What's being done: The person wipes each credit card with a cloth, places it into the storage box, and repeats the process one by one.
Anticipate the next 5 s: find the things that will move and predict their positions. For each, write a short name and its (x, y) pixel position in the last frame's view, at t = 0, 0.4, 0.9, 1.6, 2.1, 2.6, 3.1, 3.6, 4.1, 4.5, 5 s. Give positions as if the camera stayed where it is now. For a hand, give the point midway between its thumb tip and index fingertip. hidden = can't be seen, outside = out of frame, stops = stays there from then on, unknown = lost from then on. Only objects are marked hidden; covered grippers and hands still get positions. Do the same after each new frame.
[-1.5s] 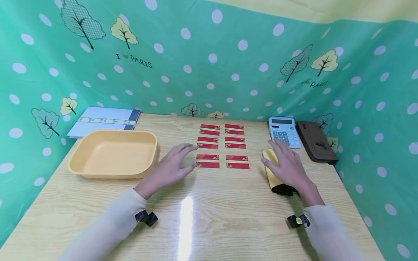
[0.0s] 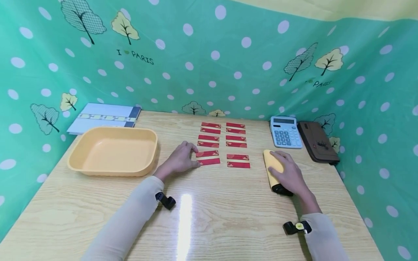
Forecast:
folded yellow and black cloth: (277, 173) (271, 168) (250, 155) (229, 150) (223, 153) (219, 155) (219, 156) (224, 152) (231, 149) (237, 146) (242, 145)
red credit card: (208, 157) (206, 156) (204, 145) (209, 137) (208, 138) (205, 140) (204, 141) (209, 138) (212, 137) (213, 134) (211, 133)
left hand: (196, 159) (195, 156) (190, 144) (196, 134) (199, 136) (203, 138) (203, 138) (202, 136) (199, 134) stops
right hand: (269, 160) (264, 156) (244, 144) (222, 140) (215, 143) (210, 146) (209, 147) (214, 142) (222, 138) (230, 135) (234, 133)

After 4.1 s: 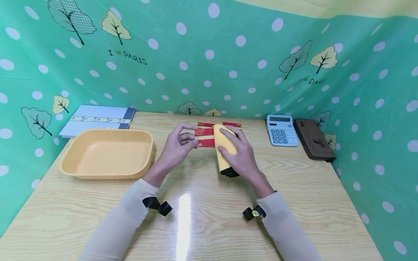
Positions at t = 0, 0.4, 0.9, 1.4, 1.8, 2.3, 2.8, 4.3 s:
folded yellow and black cloth: (227, 150) (233, 147) (237, 145) (238, 145) (238, 145) (238, 145) (239, 145) (229, 149)
right hand: (217, 139) (226, 135) (230, 133) stops

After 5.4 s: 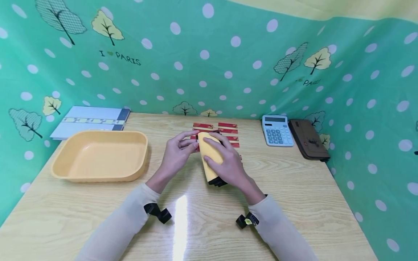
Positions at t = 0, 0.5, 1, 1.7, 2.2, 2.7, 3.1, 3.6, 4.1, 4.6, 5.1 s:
folded yellow and black cloth: (212, 158) (212, 157) (222, 151) (233, 146) (235, 146) (234, 147) (234, 146) (236, 146) (238, 145) (243, 143) (262, 138)
red credit card: (196, 143) (197, 142) (203, 140) (198, 135) (162, 134) (138, 138) (128, 147) (129, 151) (130, 152) (132, 157) (132, 157)
left hand: (195, 138) (195, 138) (192, 135) (178, 129) (139, 129) (114, 132) (102, 141) (105, 144) (107, 145) (110, 142) (151, 142)
right hand: (202, 149) (202, 148) (213, 140) (225, 134) stops

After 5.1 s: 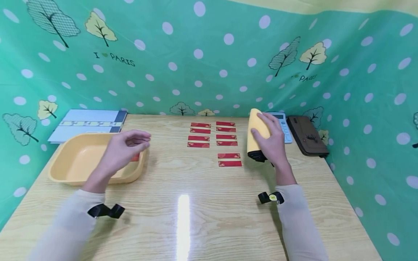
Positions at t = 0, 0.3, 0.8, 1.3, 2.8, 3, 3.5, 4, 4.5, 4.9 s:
folded yellow and black cloth: (258, 135) (264, 134) (265, 134) (265, 135) (252, 137) (245, 139) (230, 146) (227, 149) (221, 152) (217, 155)
red credit card: (229, 159) (229, 159) (229, 159) (229, 159) (194, 133) (194, 131) (196, 132) (196, 132) (195, 138) (193, 138)
left hand: (146, 141) (177, 150) (210, 157) (219, 161) (184, 133) (186, 129) (190, 129) (190, 129) (196, 134) (199, 136)
right hand: (254, 122) (260, 121) (262, 120) (261, 121) (246, 125) (237, 128) (222, 135) (218, 138) (212, 142) (207, 144)

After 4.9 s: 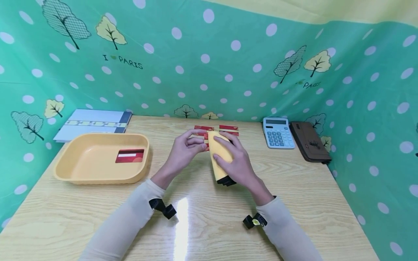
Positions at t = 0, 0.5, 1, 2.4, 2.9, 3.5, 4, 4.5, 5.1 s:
folded yellow and black cloth: (221, 158) (220, 159) (228, 153) (244, 146) (244, 147) (244, 147) (243, 147) (242, 148) (235, 150)
red credit card: (203, 142) (204, 142) (207, 139) (207, 133) (208, 131) (202, 131) (203, 131) (205, 135) (208, 137)
left hand: (203, 139) (204, 140) (201, 137) (193, 133) (192, 133) (190, 130) (189, 131) (191, 131) (194, 133)
right hand: (212, 148) (210, 148) (219, 142) (237, 134) (237, 134) (236, 135) (236, 135) (235, 136) (228, 139)

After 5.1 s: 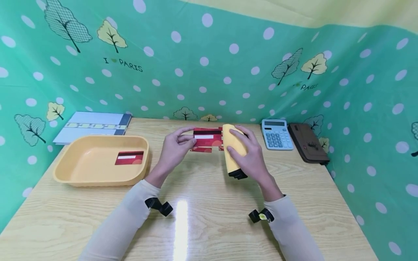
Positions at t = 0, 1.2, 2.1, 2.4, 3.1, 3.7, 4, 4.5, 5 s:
folded yellow and black cloth: (234, 151) (220, 161) (225, 158) (232, 153) (240, 148) stops
red credit card: (208, 138) (205, 145) (207, 144) (210, 141) (195, 136) (158, 136) (143, 139) (130, 147) (129, 153)
left hand: (193, 134) (203, 141) (202, 141) (199, 138) (178, 132) (139, 131) (124, 134) (111, 142) (111, 146)
right hand: (227, 140) (210, 150) (215, 146) (224, 140) (233, 135) stops

